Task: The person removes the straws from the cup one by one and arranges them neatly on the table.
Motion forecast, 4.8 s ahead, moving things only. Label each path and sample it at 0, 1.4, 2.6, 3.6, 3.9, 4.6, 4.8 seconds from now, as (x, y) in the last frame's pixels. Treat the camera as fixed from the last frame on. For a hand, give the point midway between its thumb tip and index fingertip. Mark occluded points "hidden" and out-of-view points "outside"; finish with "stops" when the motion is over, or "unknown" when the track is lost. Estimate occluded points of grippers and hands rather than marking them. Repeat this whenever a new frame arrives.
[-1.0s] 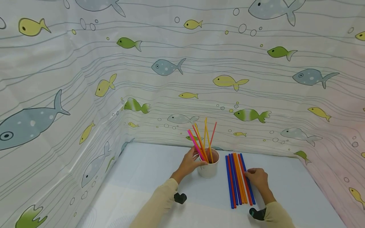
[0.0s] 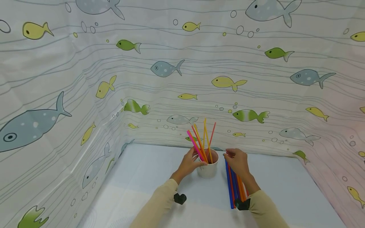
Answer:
pink straw: (196, 146) (196, 147) (196, 148) (206, 142) (213, 137) (231, 134) (237, 138)
right hand: (222, 153) (195, 152) (194, 153) (202, 143) (209, 137) (228, 133) (234, 136)

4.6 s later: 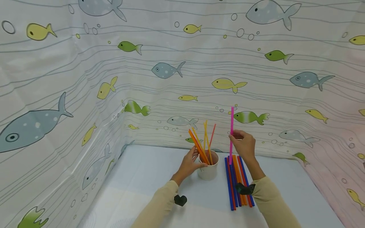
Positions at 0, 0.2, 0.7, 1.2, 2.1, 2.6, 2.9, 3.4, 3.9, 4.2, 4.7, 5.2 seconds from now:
pink straw: (232, 136) (238, 139) (249, 152) (249, 162) (249, 173) (251, 175) (250, 174) (247, 174) stops
right hand: (228, 134) (234, 137) (245, 148) (247, 162) (247, 174) (247, 174) (247, 174) (247, 174) (247, 172) (244, 164) (232, 154) (217, 148)

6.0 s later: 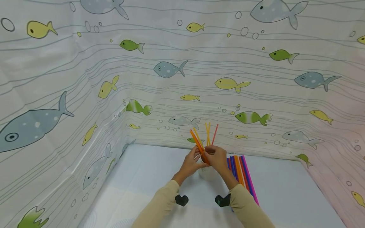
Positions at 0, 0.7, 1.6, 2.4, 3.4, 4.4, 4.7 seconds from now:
thick orange straw: (200, 147) (199, 147) (199, 147) (199, 147) (222, 127) (252, 155) (255, 164)
right hand: (201, 151) (199, 152) (197, 153) (198, 152) (218, 126) (249, 150) (251, 158)

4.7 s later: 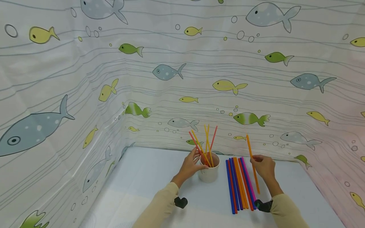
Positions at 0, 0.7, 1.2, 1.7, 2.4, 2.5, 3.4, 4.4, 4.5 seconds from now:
thick orange straw: (253, 164) (254, 175) (254, 178) (253, 179) (250, 172) stops
right hand: (250, 158) (252, 173) (250, 176) (249, 176) (250, 173) (248, 169) (208, 156) stops

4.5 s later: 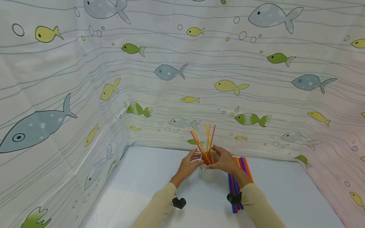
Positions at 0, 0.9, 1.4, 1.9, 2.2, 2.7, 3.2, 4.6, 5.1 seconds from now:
thin red straw: (199, 146) (199, 146) (199, 146) (200, 147) (201, 147) (200, 148) (199, 144) (186, 147) (185, 161)
left hand: (197, 155) (196, 154) (197, 150) (198, 150) (199, 149) (198, 149) (196, 144) (182, 138) (182, 152)

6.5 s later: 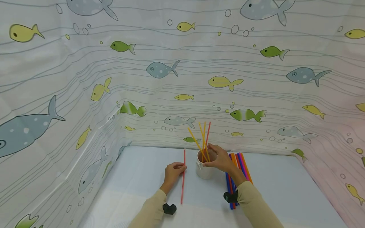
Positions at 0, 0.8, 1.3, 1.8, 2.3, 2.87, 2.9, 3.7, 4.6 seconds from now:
left hand: (182, 167) (182, 168) (180, 168) (179, 166) (180, 162) (186, 155) (187, 155) (193, 147) (196, 144)

